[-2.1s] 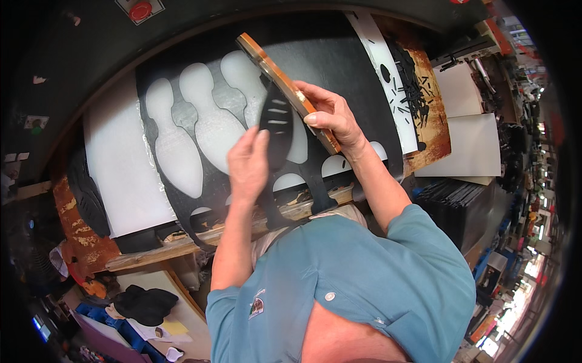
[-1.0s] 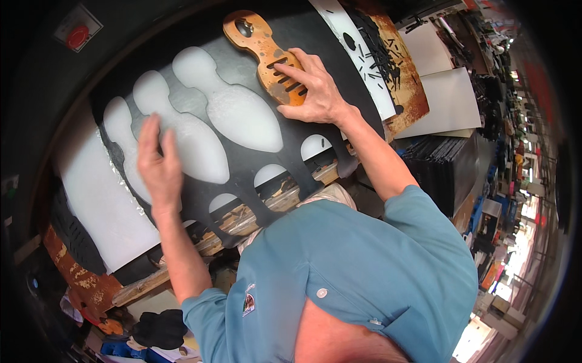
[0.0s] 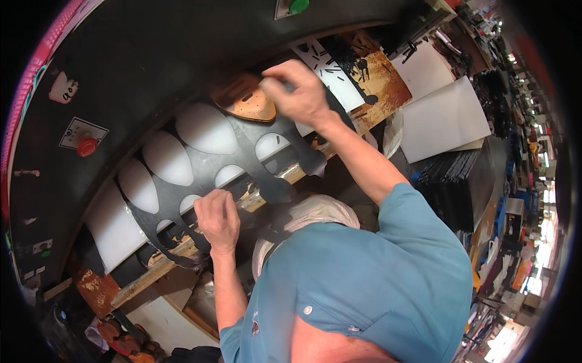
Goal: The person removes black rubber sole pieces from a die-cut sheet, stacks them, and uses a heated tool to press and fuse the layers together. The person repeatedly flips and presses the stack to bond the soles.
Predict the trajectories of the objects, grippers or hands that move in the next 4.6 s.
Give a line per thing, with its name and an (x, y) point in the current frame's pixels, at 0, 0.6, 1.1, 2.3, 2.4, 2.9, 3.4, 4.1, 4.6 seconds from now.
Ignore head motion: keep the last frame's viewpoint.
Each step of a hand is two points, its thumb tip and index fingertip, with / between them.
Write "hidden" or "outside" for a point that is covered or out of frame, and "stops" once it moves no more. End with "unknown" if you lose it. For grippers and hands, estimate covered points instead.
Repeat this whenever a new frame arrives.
orange slotted cutting die: (242, 98) hidden hidden (225, 80) (224, 78) (240, 70) (246, 63) (260, 52) (266, 64)
black slotted rubber piece: hidden hidden hidden hidden hidden hidden (236, 54) (84, 206) (72, 203)
black rubber sheet with cutouts: (209, 159) (252, 174) (251, 170) (205, 129) stops
large white cutting board: (195, 154) (235, 182) (235, 183) (192, 121) stops
left hand: (227, 195)/(226, 193) (247, 186)/(241, 184) (251, 176)/(240, 171) (215, 148)/(212, 135) (208, 101)/(201, 89) (243, 91)/(231, 82) (249, 101)/(245, 89) (83, 235)/(77, 233) (85, 211)/(80, 209)
right hand: (262, 87)/(266, 75) (300, 140)/(305, 141) (298, 140)/(303, 141) (239, 117)/(241, 76) (236, 118)/(233, 78) (256, 88)/(244, 64) (261, 75)/(248, 59) (271, 84)/(267, 52) (302, 80)/(298, 66)

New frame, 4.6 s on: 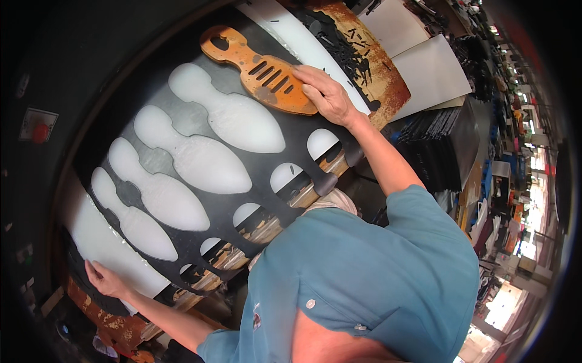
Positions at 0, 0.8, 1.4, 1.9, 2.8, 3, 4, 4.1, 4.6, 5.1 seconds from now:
orange slotted cutting die: (259, 73) (258, 77) (288, 94) hidden hidden hidden (297, 104) stops
black slotted rubber piece: (80, 265) (98, 289) stops
black rubber sheet with cutouts: (211, 163) (213, 168) (245, 202) (279, 185) (265, 158) (271, 164) (273, 157) (267, 157) (265, 159) (261, 163)
large white cutting board: (202, 172) (211, 174) (230, 192) (270, 176) (233, 165) (233, 169) (225, 162) (218, 165) (208, 183) (200, 191)
left hand: (93, 263)/(86, 261) (245, 218)/(247, 212) (246, 213)/(246, 215) (234, 204)/(231, 215) (221, 193)/(214, 203) (223, 193)/(217, 204) (228, 191)/(220, 202) (222, 193)/(214, 203) (244, 181)/(225, 188) (245, 175)/(232, 189)
right hand: (303, 90)/(296, 73) (285, 114)/(288, 76) (310, 86)/(318, 71) (325, 130)/(329, 133) (302, 138)/(307, 138) (305, 133)/(311, 128) (302, 125)/(312, 115) (298, 128)/(306, 117) (312, 131)/(312, 127) (311, 136)/(313, 133)

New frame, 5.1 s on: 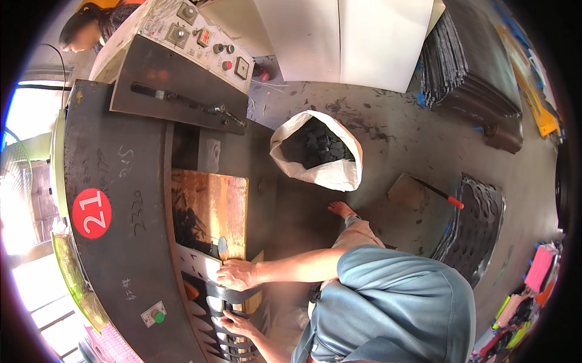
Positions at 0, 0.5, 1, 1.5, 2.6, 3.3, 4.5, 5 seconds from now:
orange slotted cutting die: (190, 290) (184, 291) (170, 287) (162, 288) (166, 302) (163, 330) stops
black slotted rubber piece: hidden hidden hidden hidden (177, 329) (172, 345) (195, 336) (193, 337)
large white cutting board: (216, 321) (202, 322) stops
small black oval rubber offcut: hidden hidden hidden hidden (162, 278) (162, 278) (163, 271) (162, 228)
left hand: (224, 311)/(227, 317) (231, 307)/(237, 313) (217, 316)/(219, 316) (187, 283)/(177, 279) (202, 325)/(202, 318) (201, 335)/(200, 328) (211, 348)/(213, 346) (209, 347)/(211, 346)
right hand: (225, 287)/(226, 283) (231, 278)/(229, 278) (198, 290)/(177, 269) (180, 284)/(168, 267) (199, 296)/(180, 277) (201, 328)/(188, 322) (170, 274)/(162, 268) (169, 232)/(163, 220)

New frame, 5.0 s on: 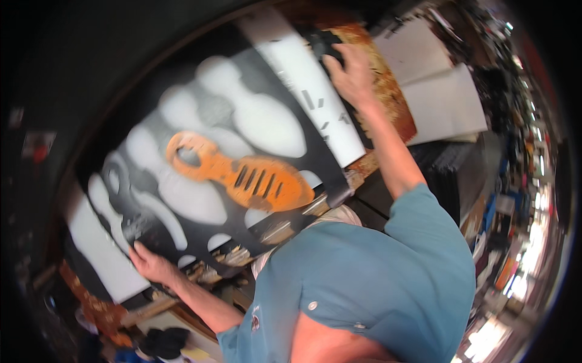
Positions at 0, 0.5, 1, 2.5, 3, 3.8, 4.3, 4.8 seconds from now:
orange slotted cutting die: (241, 176) (209, 189) (203, 190) (438, 77) (333, 93) (290, 108) (256, 119) (244, 145)
black slotted rubber piece: (130, 213) (119, 229) (81, 259) (87, 272) stops
pile of black rubber scraps: (335, 54) (335, 54) (335, 54) (335, 54) (335, 54) (335, 54) (335, 54) (349, 71)
left hand: (134, 243)/(130, 241) (120, 248)/(117, 240) (85, 276)/(82, 277) (140, 207)/(130, 198) (140, 207)/(130, 199) (140, 206)/(131, 198) (142, 204)/(133, 196) (166, 192)/(147, 177)
right hand: (323, 62)/(330, 49) (271, 201)/(249, 159) (271, 199)/(250, 157) (471, 102)/(398, 53) (337, 97)/(320, 91) (318, 111)/(327, 84) (273, 172)/(275, 122) (295, 75)/(298, 50)

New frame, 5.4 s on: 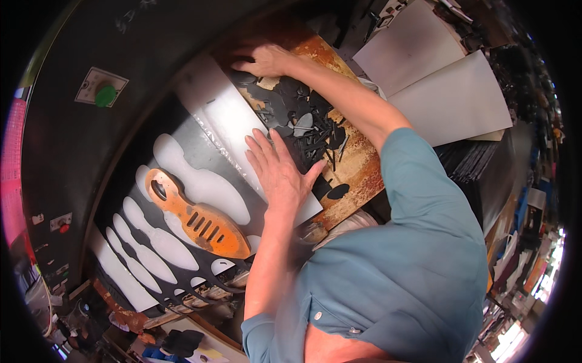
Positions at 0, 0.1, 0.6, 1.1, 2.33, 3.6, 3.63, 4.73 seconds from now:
pile of black rubber scraps: (296, 118) (300, 119) (319, 135) (357, 122) (345, 123) (367, 96) (367, 96) hidden
left hand: (319, 164)/(269, 129) (323, 165)/(273, 129) (335, 155)/(287, 126) (368, 133)/(355, 96) (286, 109)/(265, 98) (369, 101)/(354, 83) (360, 105)/(346, 87) (229, 198)/(220, 185)
right hand: (237, 76)/(240, 64) (236, 85)/(237, 74) (271, 123)/(260, 115) (342, 96)/(335, 91) (288, 173)/(281, 149) (373, 99)/(374, 92) (368, 104)/(369, 96) (336, 157)/(327, 146)

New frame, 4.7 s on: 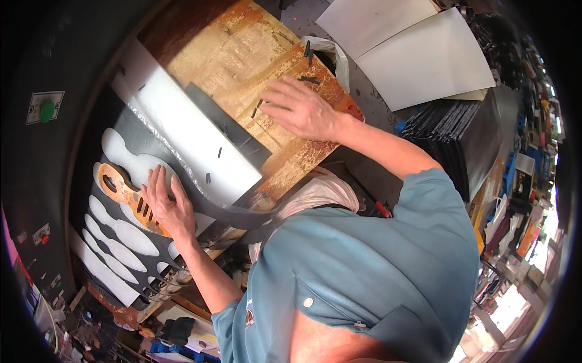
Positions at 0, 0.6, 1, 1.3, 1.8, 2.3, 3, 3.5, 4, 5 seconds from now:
orange slotted cutting die: (135, 200) (134, 200) (145, 205) (145, 205) (140, 192) (176, 128) (241, 70) (237, 82) (238, 97) (238, 97)
black rubber sheet with cutouts: (135, 227) (135, 227) (135, 227) (135, 227) (135, 227) (135, 229) (150, 212) (138, 204) (127, 199) (127, 199)
left hand: (172, 179)/(162, 167) (169, 179)/(161, 170) (134, 215)/(124, 206) (130, 223)/(117, 221) (123, 225)/(114, 218) (112, 219)/(106, 208) (118, 202)/(112, 197) (124, 224)/(113, 219) (128, 219)/(117, 217) (136, 220)/(121, 217)
right hand: (278, 120)/(266, 109) (255, 109)/(244, 98) (324, 37)/(320, 34) (219, 163)/(210, 134) (175, 218)/(151, 182) (189, 159)/(184, 106) (249, 109)/(252, 70) (238, 99)/(253, 65) outside outside

